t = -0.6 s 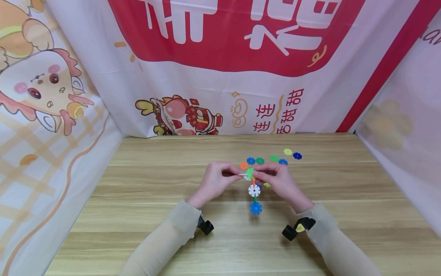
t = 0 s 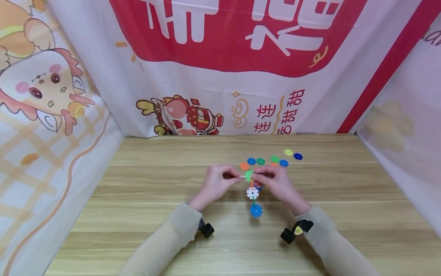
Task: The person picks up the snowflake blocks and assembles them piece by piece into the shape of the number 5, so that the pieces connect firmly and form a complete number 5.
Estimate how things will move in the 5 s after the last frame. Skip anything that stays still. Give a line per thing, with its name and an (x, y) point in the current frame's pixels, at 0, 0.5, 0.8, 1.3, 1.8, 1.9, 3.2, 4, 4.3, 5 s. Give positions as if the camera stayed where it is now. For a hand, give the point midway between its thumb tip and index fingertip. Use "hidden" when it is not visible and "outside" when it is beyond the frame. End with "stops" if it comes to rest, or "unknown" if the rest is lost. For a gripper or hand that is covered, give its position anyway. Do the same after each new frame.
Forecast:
multicolored snowflake block assembly: (253, 193) (252, 193) (254, 192) (260, 191) stops
white snowflake block: (242, 177) (242, 178) (244, 177) (251, 174) stops
orange snowflake block: (245, 166) (245, 166) (245, 166) (245, 166) (245, 164) (245, 164) (243, 165) (238, 173) (239, 174) (241, 176)
left hand: (239, 178) (239, 177) (241, 177) (240, 165) (244, 162) (244, 163) (241, 165) (235, 172) stops
right hand: (248, 173) (248, 173) (250, 173) (257, 171) stops

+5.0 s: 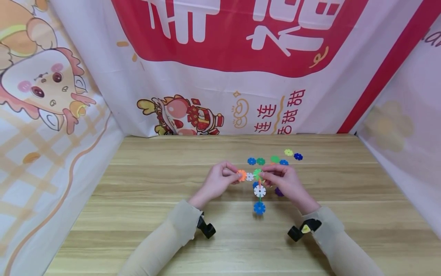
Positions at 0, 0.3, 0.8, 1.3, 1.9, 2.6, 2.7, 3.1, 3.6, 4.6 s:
white snowflake block: (251, 176) (251, 176) (250, 175) (251, 174) (253, 174) (258, 175) stops
orange snowflake block: (242, 176) (242, 177) (242, 177) (243, 176) (245, 175) (249, 175) stops
left hand: (236, 173) (237, 175) (237, 175) (238, 174) (240, 174) (243, 168) (245, 170) (247, 174) (246, 175) (239, 174)

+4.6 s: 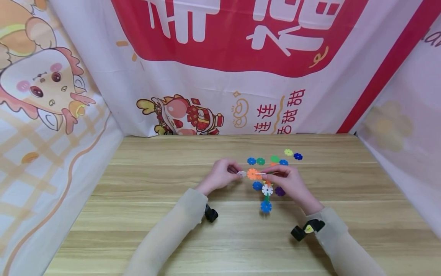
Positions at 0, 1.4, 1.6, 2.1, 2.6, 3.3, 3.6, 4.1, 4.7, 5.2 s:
multicolored snowflake block assembly: (267, 189) (264, 193) (264, 194) (265, 196) (268, 197) (267, 199) (267, 199) (266, 199) (266, 199) (270, 198)
right hand: (259, 172) (255, 174) (253, 173) (249, 176) (248, 180) (248, 181) (248, 182) (247, 182) (247, 182) (250, 181)

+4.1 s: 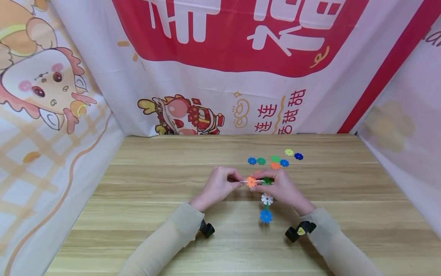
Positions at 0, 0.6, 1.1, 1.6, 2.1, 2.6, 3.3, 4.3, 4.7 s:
multicolored snowflake block assembly: (267, 199) (267, 199) (271, 199) (274, 198) stops
white snowflake block: (260, 182) (260, 182) (264, 181) (267, 180) stops
orange snowflake block: (252, 182) (252, 182) (255, 182) (258, 179) (259, 180) stops
white snowflake block: (244, 182) (244, 182) (247, 181) (250, 179) (251, 180) (251, 179) stops
blue snowflake block: (252, 161) (252, 161) (252, 161) (252, 161) (252, 161) (252, 161) (250, 161) (242, 172) (243, 175)
left hand: (241, 182) (242, 183) (240, 176) (249, 157) (250, 159) (250, 160) (248, 160) (239, 169) (240, 171)
right hand: (247, 183) (248, 183) (251, 181) (254, 179) (255, 179) (255, 179) stops

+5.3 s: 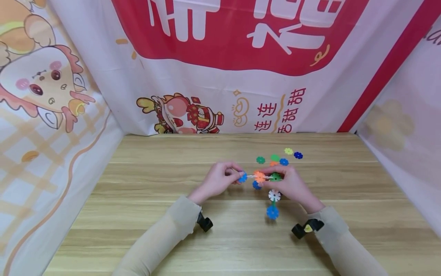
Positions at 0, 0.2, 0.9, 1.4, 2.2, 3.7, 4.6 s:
multicolored snowflake block assembly: (274, 195) (274, 196) (271, 197) (272, 193) (270, 171) (253, 155) (247, 151)
white snowflake block: (267, 178) (267, 178) (264, 178) (263, 176) (255, 164) (239, 157) (233, 154)
orange snowflake block: (260, 177) (258, 177) (256, 178) (255, 176) (249, 169) (237, 163) (233, 161)
white snowflake block: (252, 176) (250, 176) (249, 177) (248, 177) (243, 174) (237, 171) (233, 168)
blue snowflake block: (243, 177) (243, 178) (242, 178) (241, 179) (237, 180) (236, 178) (233, 175)
left hand: (240, 173) (241, 173) (240, 173) (238, 174) (234, 176) (235, 179) (231, 176)
right hand: (256, 177) (255, 177) (252, 178) (252, 175) (259, 164) (260, 157) (254, 173)

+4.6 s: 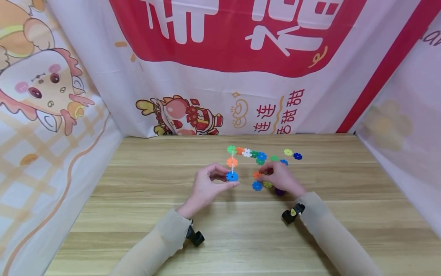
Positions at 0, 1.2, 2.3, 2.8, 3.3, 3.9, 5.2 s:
orange snowflake block: (258, 176) (245, 177) (243, 178) (243, 176) stops
right hand: (254, 175) (244, 177) (241, 179) (244, 174) (253, 183) (252, 186) (252, 179)

